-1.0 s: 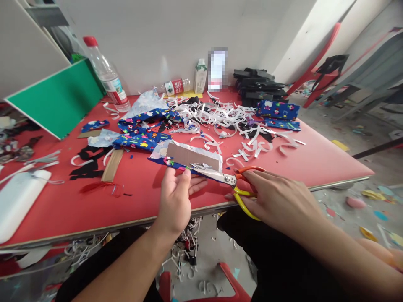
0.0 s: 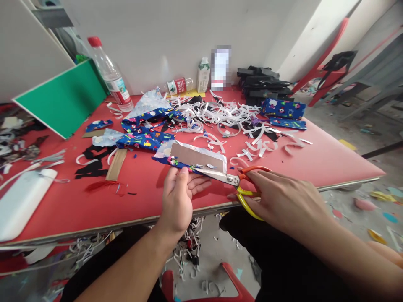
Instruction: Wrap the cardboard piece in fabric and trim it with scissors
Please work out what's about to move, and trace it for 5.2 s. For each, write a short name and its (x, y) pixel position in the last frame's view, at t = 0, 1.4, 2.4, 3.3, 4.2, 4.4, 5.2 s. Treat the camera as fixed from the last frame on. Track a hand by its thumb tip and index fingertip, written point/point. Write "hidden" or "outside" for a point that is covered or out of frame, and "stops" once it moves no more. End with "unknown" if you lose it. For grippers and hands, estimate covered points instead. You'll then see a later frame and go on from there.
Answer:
scissors with yellow and red handles: (237, 182) (264, 156) (262, 162) (250, 173) (233, 183) stops
cardboard piece wrapped in blue patterned fabric: (194, 159) (228, 158) (225, 162) (217, 172) (214, 175) (212, 176) (216, 180)
left hand: (190, 164)/(190, 171) (243, 194)/(227, 162) (229, 174)/(223, 179) (209, 154)/(207, 160) (203, 161)/(209, 159) (198, 159)/(208, 165) (200, 157)/(206, 174)
right hand: (240, 190)/(251, 189) (231, 168)/(245, 179) (232, 172)/(250, 185) (224, 185)/(241, 196) (230, 192)/(243, 190) (227, 194)/(246, 194) (223, 189)/(248, 200)

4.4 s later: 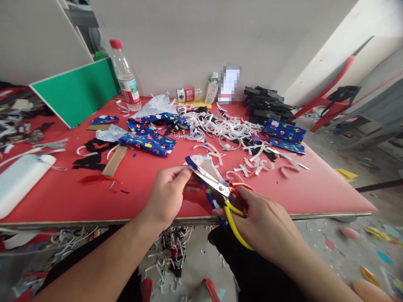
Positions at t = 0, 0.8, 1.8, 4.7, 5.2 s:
cardboard piece wrapped in blue patterned fabric: (207, 186) (210, 190) (213, 192) (189, 219) (191, 221)
left hand: (196, 167)/(204, 174) (197, 166)/(201, 183) (200, 169)/(202, 189) (201, 187)/(205, 188) (201, 178)/(202, 196)

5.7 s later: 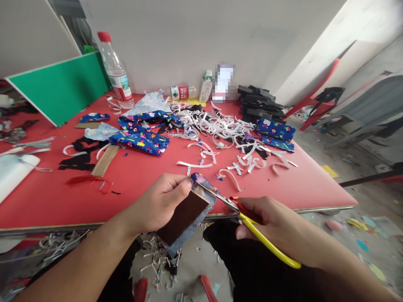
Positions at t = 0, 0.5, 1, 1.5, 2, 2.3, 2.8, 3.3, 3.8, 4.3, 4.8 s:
scissors with yellow and red handles: (241, 215) (240, 215) (237, 204) (225, 189) (263, 169) (264, 177) (273, 180) stops
cardboard piece wrapped in blue patterned fabric: (184, 216) (185, 216) (187, 218) (194, 206) (191, 194) (201, 191) (208, 163) (197, 185) (198, 195) (202, 199) (205, 197)
left hand: (197, 179)/(187, 201) (196, 178)/(183, 202) (198, 179)/(183, 203) (191, 160)/(200, 169) (192, 170)/(195, 178) (201, 168)/(196, 180) (207, 158)/(193, 154) (185, 169)/(192, 172) (203, 185)/(197, 189) (213, 195)/(202, 194) (210, 195)/(203, 194)
right hand: (233, 230)/(243, 226) (227, 226)/(247, 227) (221, 207)/(244, 217) (195, 207)/(210, 208) (252, 177)/(257, 180) (266, 178)/(270, 187) (222, 159)/(214, 158) (228, 198)/(218, 199) (211, 167)/(216, 172) (212, 174)/(212, 179) (212, 161)/(224, 170)

